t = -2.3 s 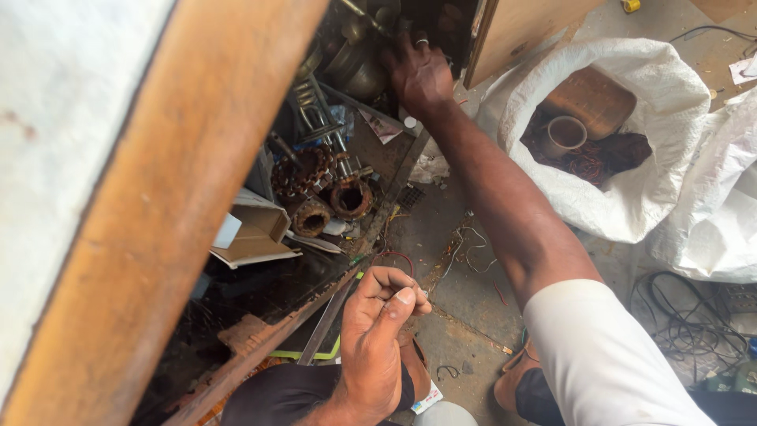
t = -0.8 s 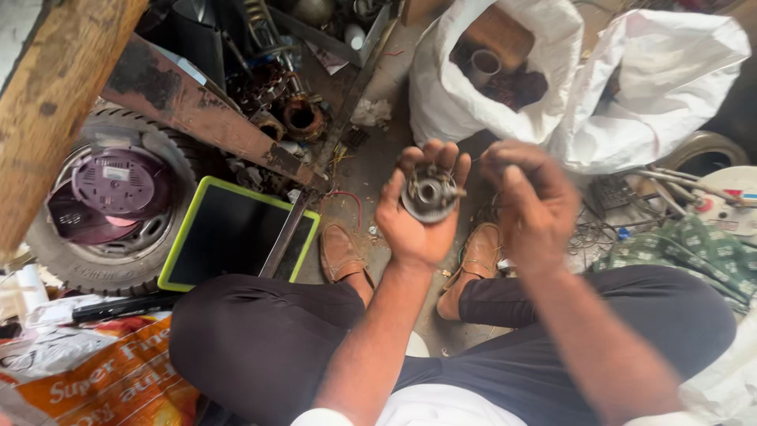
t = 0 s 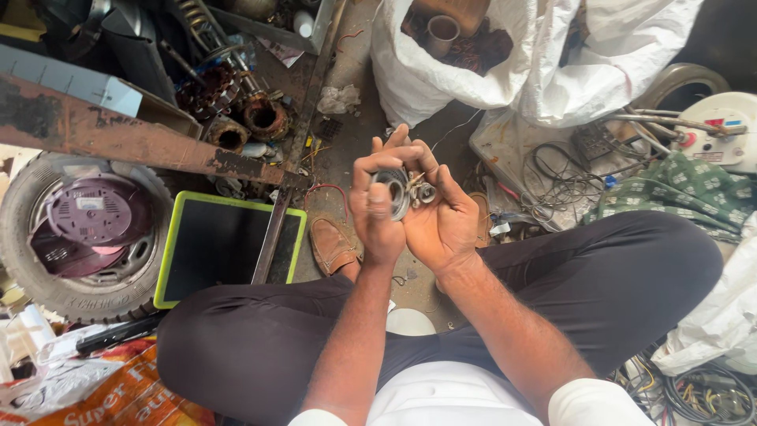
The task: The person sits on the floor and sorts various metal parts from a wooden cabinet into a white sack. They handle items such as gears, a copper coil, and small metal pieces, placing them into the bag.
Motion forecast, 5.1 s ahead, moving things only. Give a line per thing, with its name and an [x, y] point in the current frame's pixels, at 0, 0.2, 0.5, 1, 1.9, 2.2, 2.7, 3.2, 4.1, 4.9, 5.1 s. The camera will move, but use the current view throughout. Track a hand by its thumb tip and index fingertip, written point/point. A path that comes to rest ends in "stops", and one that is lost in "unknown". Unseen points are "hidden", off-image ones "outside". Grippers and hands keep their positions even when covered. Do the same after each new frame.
round grey metal gear: [389, 193] [372, 195] [371, 196] [456, 180] hidden hidden hidden hidden hidden hidden hidden
left hand: [376, 189]/[402, 171] [337, 186]/[378, 168] [333, 185]/[374, 169] [383, 176]/[413, 133] [441, 235]/[429, 208] [401, 258]/[380, 242] [380, 214]/[379, 176] [376, 211]/[379, 168] [385, 184]/[383, 141] [374, 141]/[390, 120] [364, 164]/[376, 137]
right hand: [449, 169]/[420, 148] [448, 168]/[414, 149] [453, 169]/[412, 150] [472, 150]/[451, 153] [710, 18]/[681, 11] outside outside outside unknown

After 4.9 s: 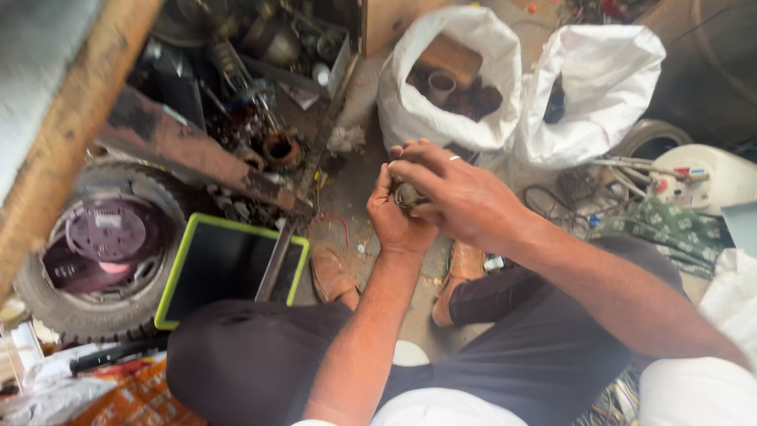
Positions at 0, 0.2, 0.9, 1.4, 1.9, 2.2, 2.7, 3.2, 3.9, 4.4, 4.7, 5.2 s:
handful of small brass fittings: [408, 198] [401, 209] [398, 215] [407, 217] [404, 217] [404, 217] [412, 219] stops
oval spoon-shaped brass piece: hidden hidden [418, 179] [433, 174] [434, 175] [526, 141] hidden hidden hidden hidden hidden hidden
round domed metal fitting: hidden hidden hidden hidden hidden hidden hidden hidden [416, 220] [416, 226] [426, 228] [452, 182]
left hand: [384, 166]/[400, 148] [373, 186]/[387, 162] [372, 185]/[396, 149] [383, 186]/[412, 154] [380, 186]/[408, 154] [380, 188]/[407, 154] [388, 187]/[421, 155] [391, 187]/[426, 157] [388, 194]/[423, 150] [386, 193]/[415, 153] stops
right hand: [422, 218]/[393, 170] [427, 218]/[418, 175] [440, 199]/[431, 176] [457, 169]/[449, 171] [460, 164]/[448, 168] [543, 127]/[526, 126] [458, 192]/[460, 181] [446, 186]/[446, 179] [423, 245]/[421, 206] [429, 245]/[429, 227] [433, 244]/[421, 209] [476, 179]/[450, 171]

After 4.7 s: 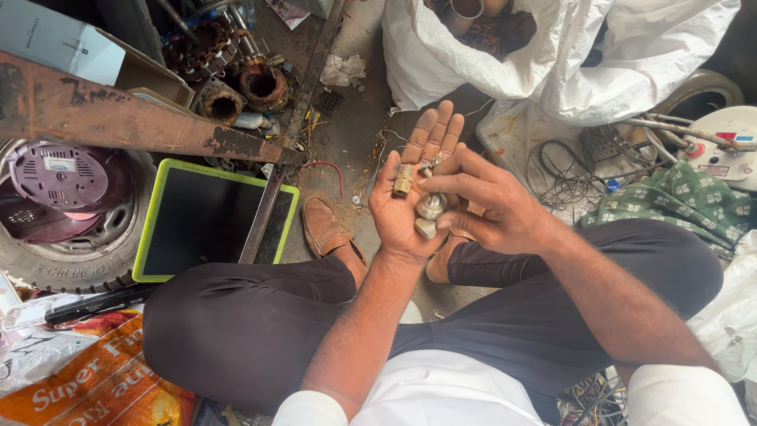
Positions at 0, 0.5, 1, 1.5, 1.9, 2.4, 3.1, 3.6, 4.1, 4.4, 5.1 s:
handful of small brass fittings: [418, 192] [418, 189] [418, 193] [419, 196] [417, 195] [413, 192] [420, 186] [420, 185] [418, 178] [426, 174] [425, 174]
round domed metal fitting: [432, 206] [469, 150] [476, 149] [440, 158] [426, 155] [428, 150] [434, 151] [428, 150] [413, 149] [419, 149] [433, 149]
left hand: [391, 152]/[431, 111] [387, 156]/[428, 114] [387, 157]/[427, 114] [393, 156]/[429, 116] [390, 155]/[418, 123] [387, 165]/[420, 116] [393, 164]/[425, 121] [385, 154]/[417, 121] [362, 180]/[408, 121] [375, 204]/[407, 108] [304, 197]/[367, 130]
right hand: [439, 225]/[427, 184] [499, 150]/[467, 136] [506, 141]/[475, 140] [467, 173]/[458, 152] [465, 186]/[460, 171] [440, 204]/[445, 191] [490, 147]/[480, 141] [487, 162]/[483, 145] [462, 150]/[429, 124] [453, 144]/[428, 121] [453, 144]/[444, 123]

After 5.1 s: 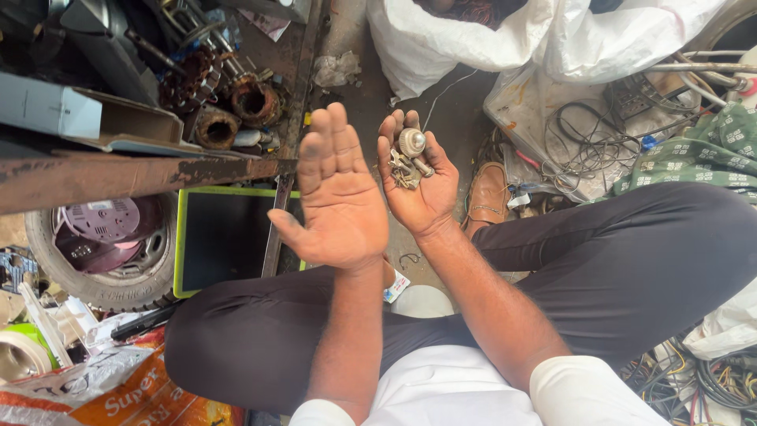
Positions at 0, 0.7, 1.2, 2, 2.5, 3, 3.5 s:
left hand: [271, 213]/[319, 140] [302, 176]/[349, 116] [324, 151]/[347, 128] outside outside outside outside
right hand: [431, 133]/[417, 114] [665, 26]/[643, 18] unknown

